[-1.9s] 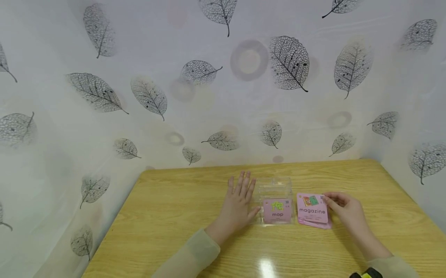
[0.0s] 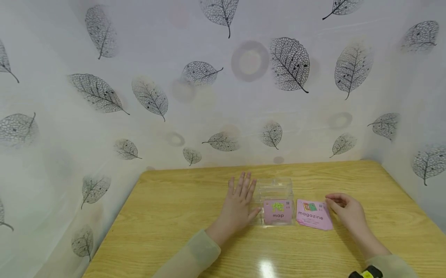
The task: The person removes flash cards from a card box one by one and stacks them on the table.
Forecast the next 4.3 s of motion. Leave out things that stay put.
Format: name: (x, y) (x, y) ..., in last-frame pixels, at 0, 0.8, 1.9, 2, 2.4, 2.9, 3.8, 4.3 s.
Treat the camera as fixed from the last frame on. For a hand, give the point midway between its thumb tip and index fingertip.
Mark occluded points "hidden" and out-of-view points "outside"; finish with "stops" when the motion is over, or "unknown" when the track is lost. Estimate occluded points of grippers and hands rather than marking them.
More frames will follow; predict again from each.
right hand: (327, 199) (323, 196) (315, 193) (314, 193) (311, 195) (307, 197) (303, 199) (300, 200)

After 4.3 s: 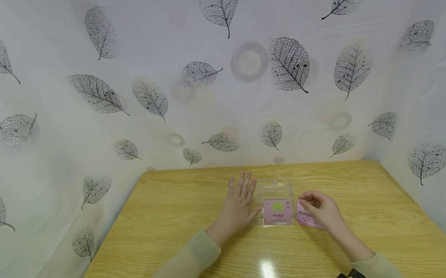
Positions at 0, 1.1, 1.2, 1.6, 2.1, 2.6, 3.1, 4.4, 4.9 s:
right hand: (300, 200) (294, 204) (294, 204) (293, 204) stops

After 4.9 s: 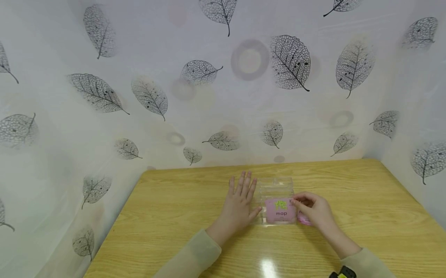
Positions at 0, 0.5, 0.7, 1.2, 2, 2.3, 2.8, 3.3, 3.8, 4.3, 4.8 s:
pink map flash card: (281, 210) (281, 208) (281, 207) (281, 207) (282, 203) (283, 201) (285, 200) (289, 199) (293, 199) (297, 199) (299, 200)
right hand: (292, 200) (294, 199) (294, 199) (294, 199) (295, 196) (297, 194) (299, 193) (302, 191) (307, 190) (311, 190) (313, 190)

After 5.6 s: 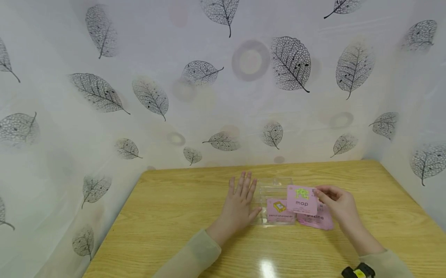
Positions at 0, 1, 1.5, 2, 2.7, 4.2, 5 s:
pink map flash card: (302, 200) (311, 200) (313, 201) (313, 204) (314, 207) (316, 210) (312, 213)
right hand: (316, 190) (325, 191) (327, 192) (326, 194) (326, 196) (327, 199) (328, 199)

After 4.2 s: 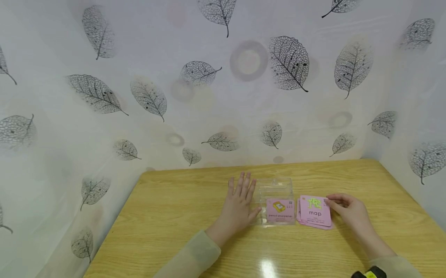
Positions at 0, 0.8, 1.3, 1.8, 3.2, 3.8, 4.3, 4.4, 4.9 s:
pink map flash card: (315, 210) (308, 215) stops
right hand: (327, 199) (328, 199) (326, 197) (323, 196) (313, 196) (307, 199) (303, 200) (302, 200) (299, 203)

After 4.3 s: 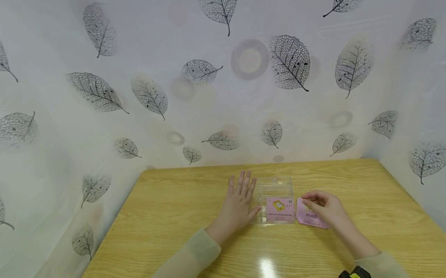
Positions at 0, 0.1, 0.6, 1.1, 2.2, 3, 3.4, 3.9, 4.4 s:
right hand: (303, 199) (302, 199) (299, 202) (296, 202) (292, 201) stops

